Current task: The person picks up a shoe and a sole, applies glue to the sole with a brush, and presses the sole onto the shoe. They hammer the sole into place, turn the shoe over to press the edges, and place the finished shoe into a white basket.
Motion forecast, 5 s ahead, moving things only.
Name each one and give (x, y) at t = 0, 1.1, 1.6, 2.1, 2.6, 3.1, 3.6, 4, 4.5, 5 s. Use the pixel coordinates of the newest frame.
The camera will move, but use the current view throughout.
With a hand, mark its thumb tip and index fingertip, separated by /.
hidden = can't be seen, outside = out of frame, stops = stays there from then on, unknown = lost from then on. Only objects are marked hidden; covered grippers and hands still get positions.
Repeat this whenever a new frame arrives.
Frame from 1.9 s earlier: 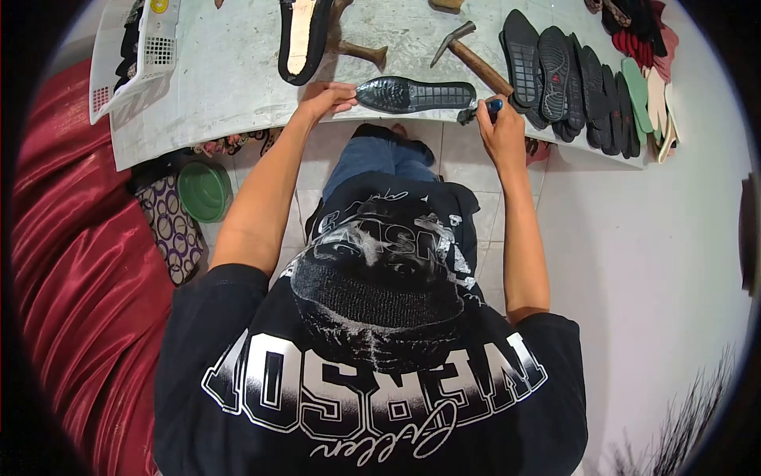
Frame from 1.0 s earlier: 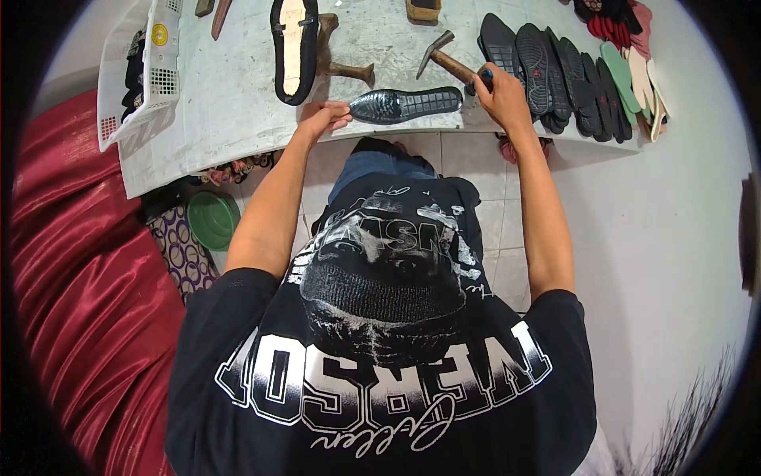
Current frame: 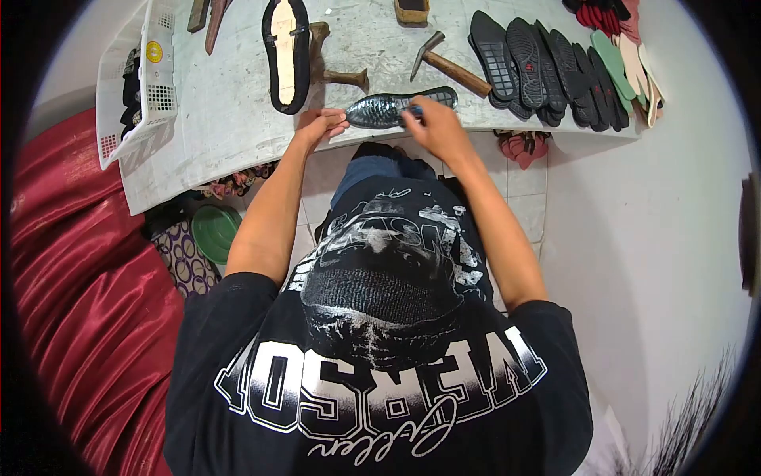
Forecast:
blue-handled glue brush: (413, 111) (416, 112) (407, 91) (411, 98) (473, 92) (466, 93) (472, 81) (475, 96) (474, 104) (408, 98)
right hand: (405, 114)/(412, 106) (407, 113)/(415, 109) (401, 89)/(408, 85) (400, 97)/(409, 98) (463, 88)/(471, 90) (458, 93)/(465, 93) (467, 77)/(475, 78) (469, 92)/(477, 95) (469, 97)/(477, 100) (399, 96)/(406, 95)

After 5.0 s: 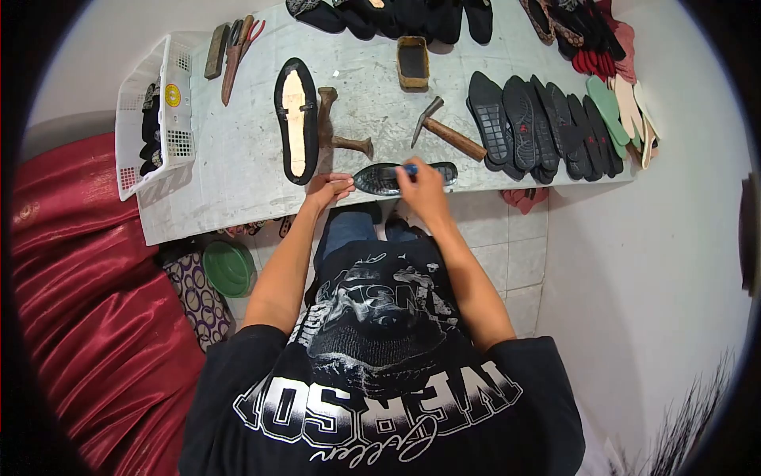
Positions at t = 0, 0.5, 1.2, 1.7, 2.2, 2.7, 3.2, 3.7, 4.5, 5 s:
black rubber sole: (390, 180) (409, 177) (399, 174) (419, 170) (412, 175) (407, 178) (401, 162) (281, 130) (293, 112) (309, 118)
blue-handled glue brush: (407, 170) (363, 193) (443, 149) (425, 78) stops
left hand: (350, 180)/(350, 178) (353, 182)/(354, 180) (359, 199)/(362, 180) (418, 92)/(408, 69) (375, 169)/(366, 156) (360, 192)/(354, 184) (345, 188)/(337, 173) (189, 141)/(196, 117) (261, 42)/(259, 42) (297, 55)/(293, 56)
right hand: (398, 170)/(405, 168) (359, 199)/(362, 187) (446, 151)/(448, 149) (434, 80)/(429, 78) (453, 168)/(449, 152) (457, 175)/(441, 152) (467, 165)/(447, 131) (370, 143)/(366, 84) (305, 184)/(313, 188) (300, 181)/(304, 188)

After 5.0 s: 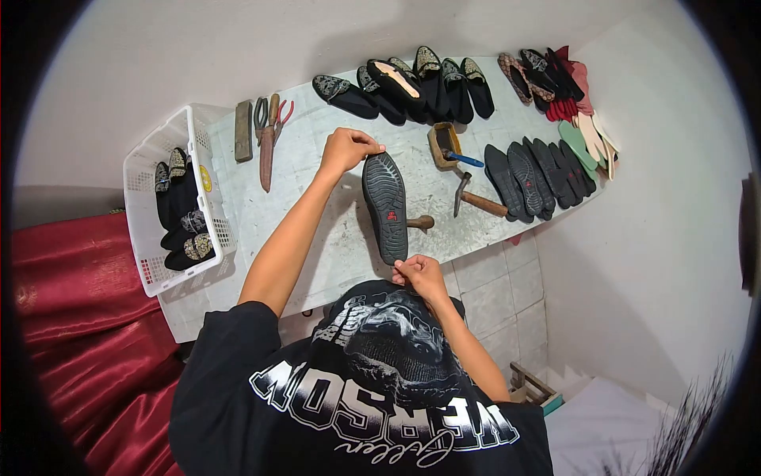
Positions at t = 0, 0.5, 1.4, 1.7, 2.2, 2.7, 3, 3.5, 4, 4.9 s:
black rubber sole: (386, 206) (386, 208) (391, 224) (394, 210) (382, 219) (382, 219) (383, 204) (377, 211) (392, 203) (374, 214)
black loafer shoe: (380, 208) (380, 208) (388, 228) (394, 216) (381, 222) (381, 222) (381, 207) (377, 212) (393, 206) (374, 218)
wooden-handled hammer: (474, 200) (474, 200) (474, 200) (474, 200) (468, 195) (470, 207) (467, 193) (393, 152) (447, 171) (444, 164)
rusty iron cobbler's anvil: (417, 223) (417, 223) (417, 223) (417, 223) (417, 223) (417, 223) (417, 223) (409, 219) (403, 235) (413, 248)
left hand: (384, 150)/(372, 150) (381, 153)/(375, 156) (386, 167)/(385, 158) (392, 169)/(387, 154) (454, 207)/(447, 196) (465, 200)/(459, 179) (416, 209)/(384, 191) (393, 242)/(374, 204) (373, 229)/(395, 189) (438, 199)/(428, 174)
right hand: (396, 262)/(400, 267) (394, 263)/(403, 269) (417, 250)/(422, 250) (456, 215)/(459, 215) (480, 205)/(479, 195) (477, 216)/(478, 208) (463, 209)/(466, 209) (379, 176)/(385, 164) (421, 182)/(433, 176) (424, 187)/(437, 174)

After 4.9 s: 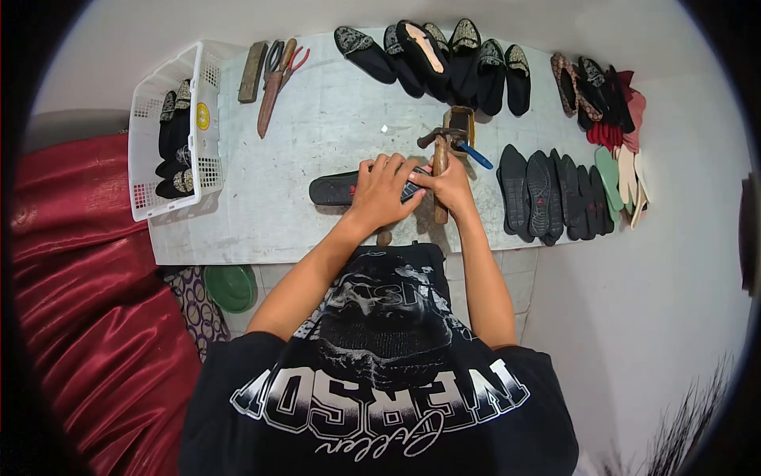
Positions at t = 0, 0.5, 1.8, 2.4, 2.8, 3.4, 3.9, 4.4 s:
black rubber sole: (354, 188) (352, 187) (350, 188) (348, 189) (348, 190) (390, 182) stops
black loafer shoe: (354, 192) (350, 190) (347, 191) (346, 192) (346, 193) (390, 186) stops
wooden-handled hammer: (441, 156) (474, 152) (472, 198) (449, 219) (485, 224) (486, 235) (484, 241) (459, 235)
left hand: (420, 194)/(417, 164) (422, 190)/(416, 161) (411, 197)/(419, 164) (406, 196)/(416, 163) (403, 197)/(416, 164) (391, 207)/(432, 174) (394, 204)/(431, 172) (399, 202)/(430, 167)
right hand: (409, 176)/(430, 166) (450, 165)/(458, 166) (458, 199)/(464, 200) (440, 218)/(444, 218) (454, 215)/(458, 220) (451, 225)/(458, 228) (452, 233)/(457, 234) (439, 233)/(446, 234)

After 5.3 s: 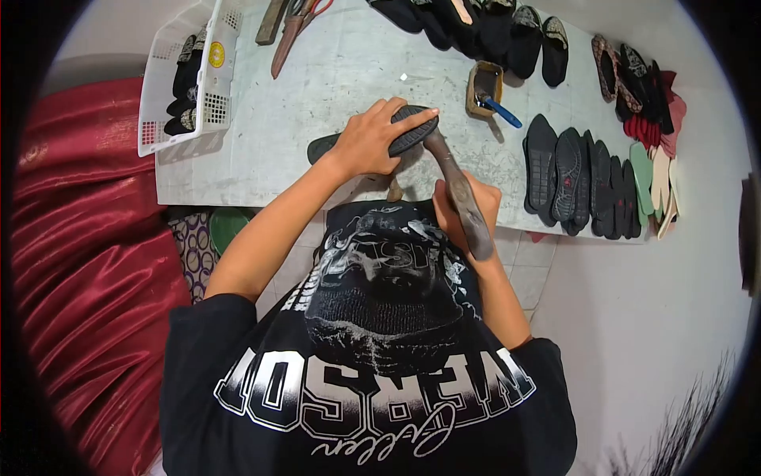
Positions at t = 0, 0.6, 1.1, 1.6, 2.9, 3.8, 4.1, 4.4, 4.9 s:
wooden-handled hammer: (459, 194) (436, 203) (433, 186) (430, 183) (449, 196) (483, 169) (473, 156) (446, 168) (433, 178)
right hand: (436, 189)/(447, 191) (419, 199)/(435, 200) (427, 193)/(436, 198) (424, 189)/(436, 193) (428, 186)/(440, 194) (449, 168)/(457, 173) (451, 164)/(457, 170) (437, 178)/(440, 176) (424, 190)/(434, 191)

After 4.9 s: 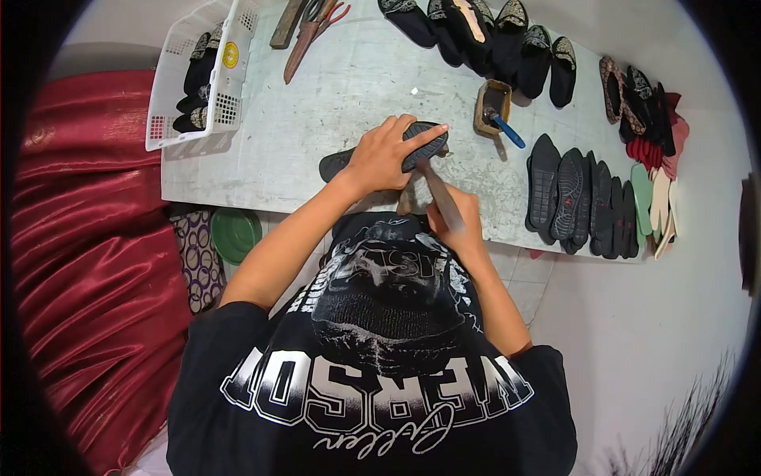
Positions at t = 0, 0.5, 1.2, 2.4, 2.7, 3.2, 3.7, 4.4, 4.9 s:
black rubber sole: (416, 145) (413, 146) (416, 146) (401, 145) (399, 148) (384, 158) (379, 157) (384, 155) (392, 151)
black loafer shoe: (416, 150) (413, 151) (417, 150) (403, 148) (401, 151) (386, 162) (381, 162) (385, 160) (392, 157)
wooden-handled hammer: (440, 194) (452, 209) (467, 157) (422, 130) (400, 141) (397, 137) (396, 148) (397, 159) (396, 156)
left hand: (410, 170)/(446, 129) (416, 171)/(445, 125) (421, 165)/(425, 117) (420, 168)/(387, 127) (414, 167)/(385, 127) (393, 181)/(377, 132) (384, 181)/(369, 135) (355, 176)/(356, 149) (361, 179)/(362, 150)
right hand: (431, 205)/(440, 207) (434, 201)/(444, 204) (450, 170)/(452, 160) (406, 144)/(407, 139) (389, 142)/(385, 127) (398, 147)/(401, 149) (396, 156)/(397, 156) (400, 168)/(392, 165) (402, 174)/(405, 173)

